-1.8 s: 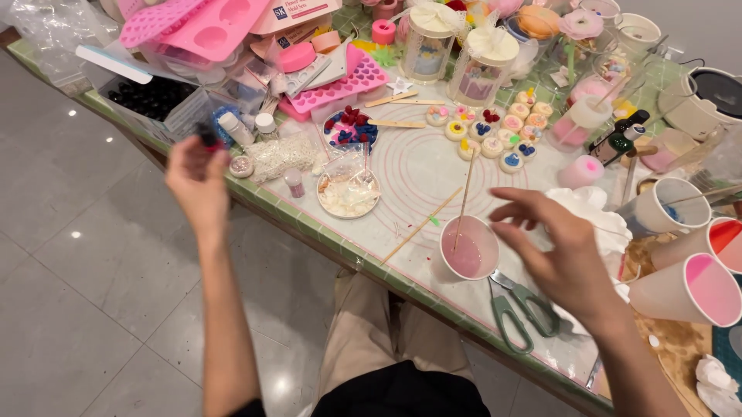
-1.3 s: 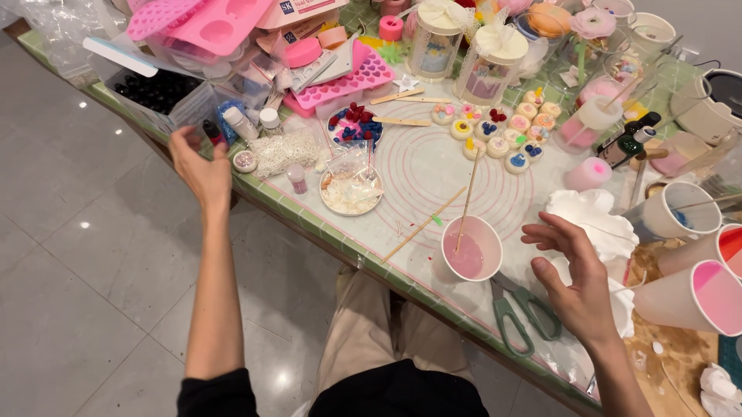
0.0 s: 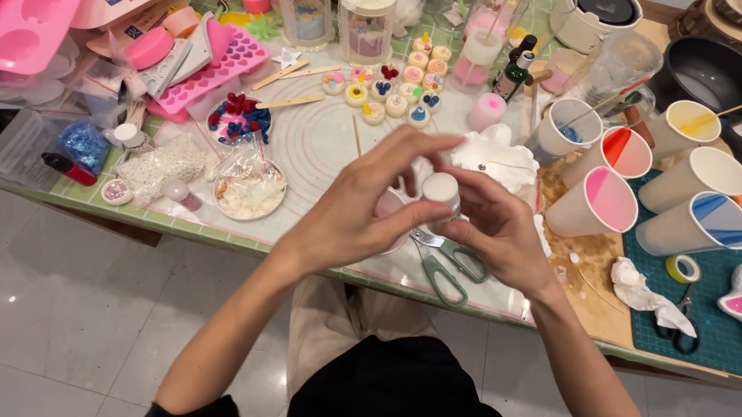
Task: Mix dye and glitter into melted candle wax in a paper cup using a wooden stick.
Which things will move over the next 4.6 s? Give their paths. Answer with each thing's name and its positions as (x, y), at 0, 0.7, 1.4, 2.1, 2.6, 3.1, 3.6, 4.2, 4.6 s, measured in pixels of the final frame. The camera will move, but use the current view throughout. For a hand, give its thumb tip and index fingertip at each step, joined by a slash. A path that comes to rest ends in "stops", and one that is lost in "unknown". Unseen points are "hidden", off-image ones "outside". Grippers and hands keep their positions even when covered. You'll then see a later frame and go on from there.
small clear glitter jar: (444, 206) (430, 214) (428, 205) (436, 207) (428, 212) (427, 211) (419, 210) stops
white jar cap: (439, 188) (425, 204) (347, 188) (304, 179) hidden hidden hidden (306, 193) (306, 193)
thin wooden skewer: (357, 139) (357, 139) (357, 139) (357, 139) (328, 203) (309, 209) (141, 185) (272, 250) (255, 258)
left hand: (444, 208)/(444, 140) (417, 215)/(450, 198) (444, 189)/(395, 182) (314, 188)/(300, 169) (325, 198)/(322, 190) (322, 193)/(318, 197) (282, 190)/(275, 178) (355, 231)/(356, 217) (346, 233)/(346, 223)
right hand: (446, 223)/(445, 170) (425, 232)/(425, 193) (413, 221)/(421, 188) (431, 230)/(429, 194) (422, 234)/(421, 199) (423, 235)/(418, 197) (415, 232)/(406, 195) (414, 231)/(402, 196) (413, 235)/(397, 199)

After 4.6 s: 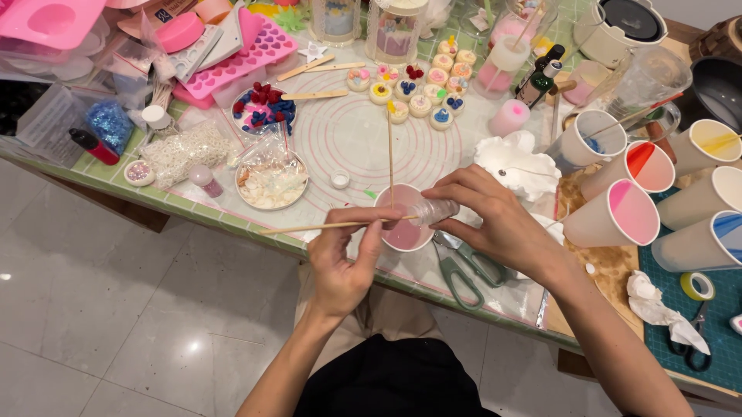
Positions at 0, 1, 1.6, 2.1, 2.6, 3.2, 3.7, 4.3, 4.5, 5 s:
small clear glitter jar: (435, 211) (433, 209) (437, 207) (437, 207) (436, 206) (440, 204) (444, 201) (453, 196) stops
thin wooden skewer: (339, 225) (324, 212) (314, 206) (317, 205) (325, 196) (316, 203) (328, 219) (350, 229) (341, 226) (333, 235)
left hand: (377, 224)/(379, 213) (357, 213)/(354, 204) (346, 209)/(342, 201) (350, 206)/(348, 199) (354, 201)/(353, 193) (350, 208)/(349, 200) (361, 214)/(359, 207) (375, 228)/(391, 217) (383, 225)/(384, 218) (372, 226)/(379, 216)
right hand: (440, 231)/(428, 195) (438, 228)/(425, 193) (443, 227)/(428, 192) (443, 226)/(427, 192) (442, 226)/(426, 192) (444, 226)/(429, 191) (446, 223)/(438, 188) (446, 221)/(451, 185) stops

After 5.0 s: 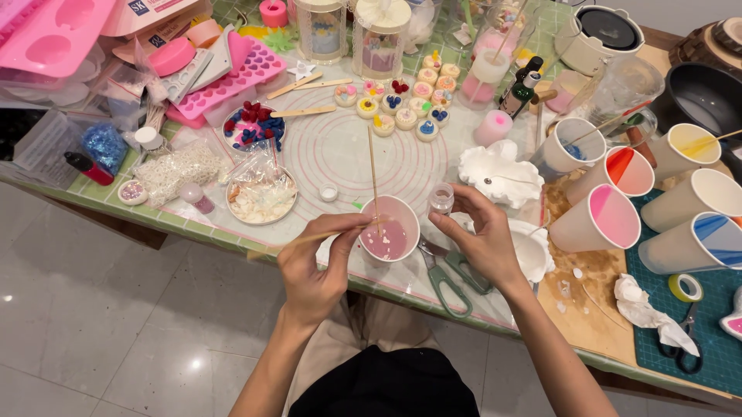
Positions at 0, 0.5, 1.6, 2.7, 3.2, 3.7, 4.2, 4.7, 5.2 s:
small clear glitter jar: (442, 199) (432, 212) (405, 180) (382, 176) stops
white jar cap: (328, 195) (328, 195) hidden (369, 169) (376, 170) (377, 170) (377, 168) (389, 169) (386, 163)
thin wooden skewer: (313, 237) (319, 309) (335, 219) (339, 224) stops
wooden stirring stick: (374, 181) (374, 181) (374, 181) (374, 181) (374, 181) (374, 181) (374, 181) (381, 197) (384, 202)
left hand: (356, 228)/(362, 218) (358, 274)/(359, 269) (332, 221)/(342, 205) (364, 175)/(369, 159) (378, 174)/(383, 164) (379, 181)/(378, 162) (381, 176)/(379, 160) (388, 187)/(388, 191) (392, 199)/(387, 200)
right hand: (433, 220)/(438, 191) (425, 232)/(432, 202) (402, 196)/(410, 174) (376, 190)/(378, 171) (377, 188)/(382, 170) (375, 189)/(385, 168) (375, 191)/(383, 168) (380, 192)/(390, 165) (410, 239)/(412, 197)

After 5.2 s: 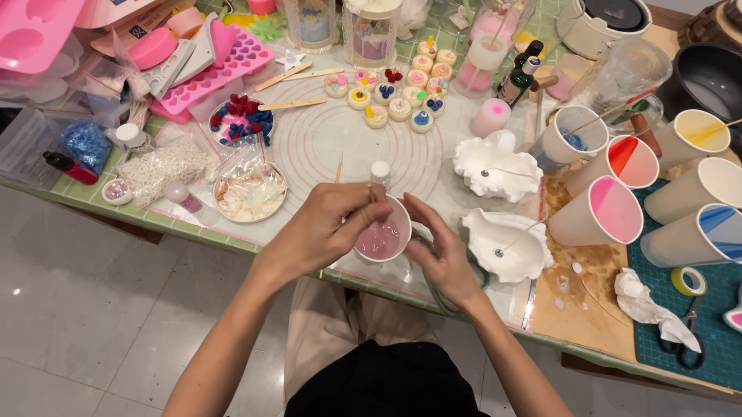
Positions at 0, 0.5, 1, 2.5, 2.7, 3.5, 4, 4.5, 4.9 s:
wooden stirring stick: (373, 206) (358, 204) (368, 203) (377, 191) (378, 184) (401, 174) (394, 180) (380, 193) (371, 196)
left hand: (383, 201)/(379, 202) (373, 204)/(366, 202) (375, 202)/(369, 201) (387, 184)/(374, 188) (390, 181)/(378, 186) (419, 133)/(406, 144) (399, 167)/(385, 175) (393, 192)/(381, 196) (381, 187)/(378, 191)
right hand: (405, 240)/(408, 194) (380, 273)/(390, 197) (379, 266)/(390, 198) (385, 264)/(392, 202) stops

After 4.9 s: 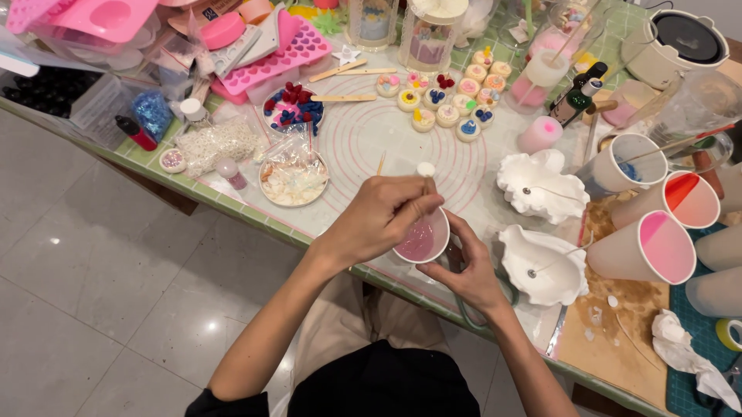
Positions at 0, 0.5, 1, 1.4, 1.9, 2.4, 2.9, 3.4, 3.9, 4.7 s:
wooden stirring stick: (422, 203) (421, 191) (423, 197) (425, 198) (417, 200) (380, 242) (372, 266) (377, 276) (376, 263) (388, 268)
paper cup of pale pink wax: (419, 233) (417, 231) (417, 232) (418, 231) (419, 230) (413, 250) (416, 260) (418, 256) (421, 252) (424, 249)
left hand: (433, 195)/(428, 199) (434, 191)/(424, 197) (436, 190)/(424, 198) (436, 190)/(422, 196) (429, 197)/(419, 205) (398, 246)/(393, 244) (392, 258)/(386, 252) (398, 271)/(392, 270) (391, 262)/(387, 262) (405, 261)/(400, 261)
right hand: (421, 269)/(434, 213) (423, 268)/(437, 211) (422, 270)/(435, 211) (422, 270)/(436, 211) (421, 270)/(436, 208) (406, 285)/(419, 217) (409, 288)/(420, 228) (408, 285)/(426, 225) (413, 281)/(431, 220) (415, 281)/(434, 218)

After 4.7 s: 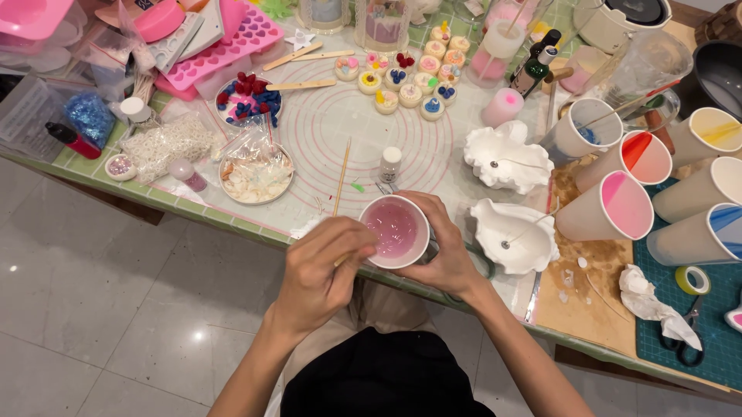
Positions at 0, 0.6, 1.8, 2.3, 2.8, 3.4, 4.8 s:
wooden stirring stick: (355, 255) (358, 246) (400, 212) (481, 221) (616, 282) (609, 264) (574, 268)
paper cup of pale pink wax: (393, 232) (395, 229) (407, 223) (476, 262) (607, 298) (610, 287) (592, 263)
left hand: (371, 245)/(367, 246) (373, 238)/(368, 238) (402, 210)/(405, 208) (486, 216)/(480, 219) (618, 281)/(622, 278) (621, 277)/(619, 275) (606, 273)/(605, 259)
right hand: (387, 264)/(399, 199) (389, 265)/(403, 197) (395, 264)/(410, 195) (469, 307)/(497, 222) (591, 336)/(625, 268) (590, 323)/(630, 260) (543, 275)/(633, 237)

